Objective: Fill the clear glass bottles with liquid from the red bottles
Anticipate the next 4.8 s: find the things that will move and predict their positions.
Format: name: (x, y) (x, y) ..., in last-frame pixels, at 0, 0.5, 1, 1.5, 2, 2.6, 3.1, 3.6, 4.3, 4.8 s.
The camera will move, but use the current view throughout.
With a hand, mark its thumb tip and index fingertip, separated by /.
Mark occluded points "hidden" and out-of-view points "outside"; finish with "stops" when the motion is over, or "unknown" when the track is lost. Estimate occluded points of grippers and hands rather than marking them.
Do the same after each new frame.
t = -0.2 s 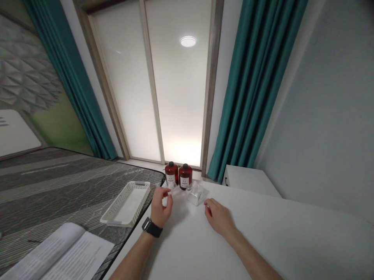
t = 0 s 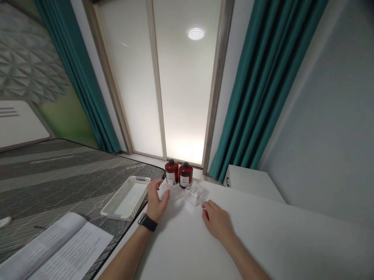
clear square glass bottle: (176, 192) (176, 194) (174, 191) (175, 191) (206, 210) (224, 236) (227, 230) (225, 234) (222, 235) (225, 244)
translucent white pump cap: (172, 182) (172, 184) (171, 183) (173, 183) (207, 195) (234, 212) (230, 214) (229, 220) (228, 230) (234, 238)
left hand: (167, 190)/(164, 183) (174, 195)/(167, 179) (174, 195)/(168, 182) (176, 197)/(169, 185) (200, 210)/(202, 201) (242, 270)/(222, 221) (224, 246)/(221, 217) (221, 249)/(220, 215) (225, 254)/(221, 226) (233, 273)/(229, 233)
right hand: (206, 210)/(203, 210) (206, 210)/(203, 210) (208, 211)/(205, 212) (209, 210)/(204, 211) (212, 221)/(217, 203) (246, 231)/(228, 217) (232, 237)/(237, 219) (245, 235)/(238, 219) (222, 234)/(228, 235) (229, 244)/(234, 246)

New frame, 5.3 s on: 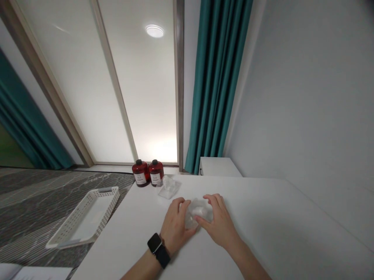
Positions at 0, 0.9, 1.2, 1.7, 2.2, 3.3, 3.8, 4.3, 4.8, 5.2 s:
translucent white pump cap: (202, 211) (206, 211) (203, 213) (205, 213) (205, 212) (204, 211) (203, 212) (214, 203) (215, 204) (212, 204)
right hand: (199, 215)/(202, 201) (205, 219)/(200, 195) (204, 207)/(202, 214) (202, 209)/(203, 211) (204, 206)/(207, 201) (204, 213)/(203, 207) (204, 211)/(203, 211) (214, 202)/(213, 199) stops

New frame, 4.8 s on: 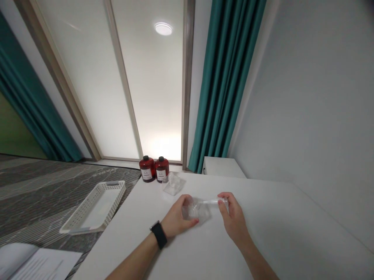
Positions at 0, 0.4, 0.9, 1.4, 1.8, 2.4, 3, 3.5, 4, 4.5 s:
red bottle with white label: (148, 170) (148, 170) (148, 170) (148, 170) (148, 170) (148, 170) (148, 170) (148, 170) (144, 171) (153, 188)
black screw cap: (146, 158) (146, 158) (146, 158) (146, 158) (146, 158) (146, 158) (146, 158) (146, 158) (142, 159) (153, 161)
left hand: (195, 220)/(193, 203) (194, 220)/(192, 203) (193, 219)/(190, 200) (193, 219)/(190, 198) (193, 219)/(191, 198) (191, 215)/(188, 188) (162, 197)/(164, 196) (147, 172)/(136, 164) (151, 175)/(142, 169) (157, 185)/(156, 175)
right hand: (220, 199)/(218, 199) (219, 198)/(217, 198) (216, 203)/(218, 202) (216, 204)/(217, 201) (216, 204)/(217, 197) (217, 204)/(215, 194) (196, 222)/(200, 194) (195, 228)/(201, 194) (195, 229)/(202, 194) (206, 212)/(202, 202)

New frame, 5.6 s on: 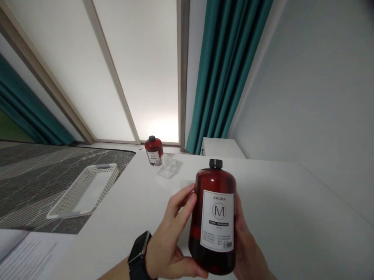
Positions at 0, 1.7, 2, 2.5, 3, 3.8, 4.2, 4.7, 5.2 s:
red bottle with white label: (214, 220) (206, 202) (178, 210) (157, 211) (152, 207) (149, 205) stops
black screw cap: (216, 164) (211, 166) (176, 165) (157, 215) (139, 193) (139, 191) (141, 189) (140, 191) (138, 189)
left hand: outside/(194, 197) (211, 248)/(190, 184) (179, 217)/(187, 179) (168, 219)/(157, 190) (159, 209)/(152, 185) (164, 210)/(156, 181) stops
right hand: (234, 214)/(226, 185) (219, 218)/(225, 187) (204, 226)/(195, 200) (169, 210)/(168, 200) (154, 189)/(149, 189) (151, 188)/(145, 181) (155, 187)/(149, 183) (154, 188)/(147, 188) (150, 188)/(146, 182)

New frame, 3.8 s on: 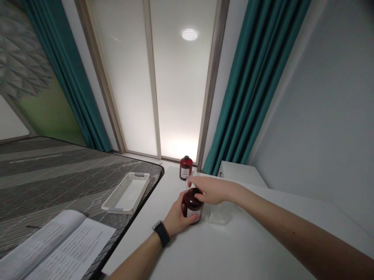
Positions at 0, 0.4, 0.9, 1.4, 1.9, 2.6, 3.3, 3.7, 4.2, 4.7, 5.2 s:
black screw cap: (196, 192) (197, 191) (197, 193) (197, 191) (197, 189) (197, 189) (198, 188) (207, 179) (254, 207) (261, 216) (261, 220)
right hand: (195, 195)/(190, 189) (197, 194)/(193, 191) (197, 195)/(191, 195) (195, 194)/(191, 190) (194, 192)/(193, 191) (194, 191)/(192, 189) (199, 191)/(191, 190) (209, 178)/(206, 172) (255, 205)/(253, 205) (261, 218)/(259, 217) (263, 223)/(259, 211)

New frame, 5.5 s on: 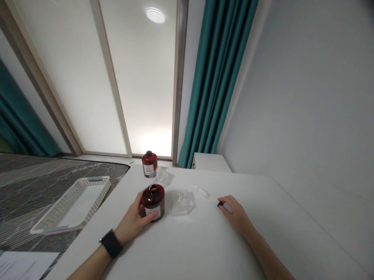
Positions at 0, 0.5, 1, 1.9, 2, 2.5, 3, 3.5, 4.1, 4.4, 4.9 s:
clear square glass bottle: (182, 203) (182, 203) (182, 203) (182, 203) (182, 203) (182, 203) (182, 203) (175, 203) (177, 213) (178, 217) (180, 218)
red bottle with white label: (154, 204) (153, 203) (153, 206) (181, 207) (183, 209) (193, 215) (203, 220) (200, 216) (203, 212) (202, 217) (204, 217)
left hand: (157, 209)/(153, 189) (157, 209)/(153, 188) (157, 214)/(152, 191) (178, 213)/(180, 180) (180, 214)/(184, 181) (196, 222)/(191, 197) (176, 215)/(174, 187) (173, 212)/(172, 193) (171, 227)/(174, 197) (173, 231)/(176, 200) (177, 233)/(178, 203)
right hand: (221, 206)/(218, 201) (221, 206)/(220, 198) (200, 217)/(193, 204) (180, 229)/(190, 187) (182, 232)/(191, 190) (184, 227)/(196, 201) (199, 231)/(206, 200) (196, 225)/(201, 197) (202, 227)/(200, 194) (205, 233)/(197, 200) (209, 231)/(198, 198)

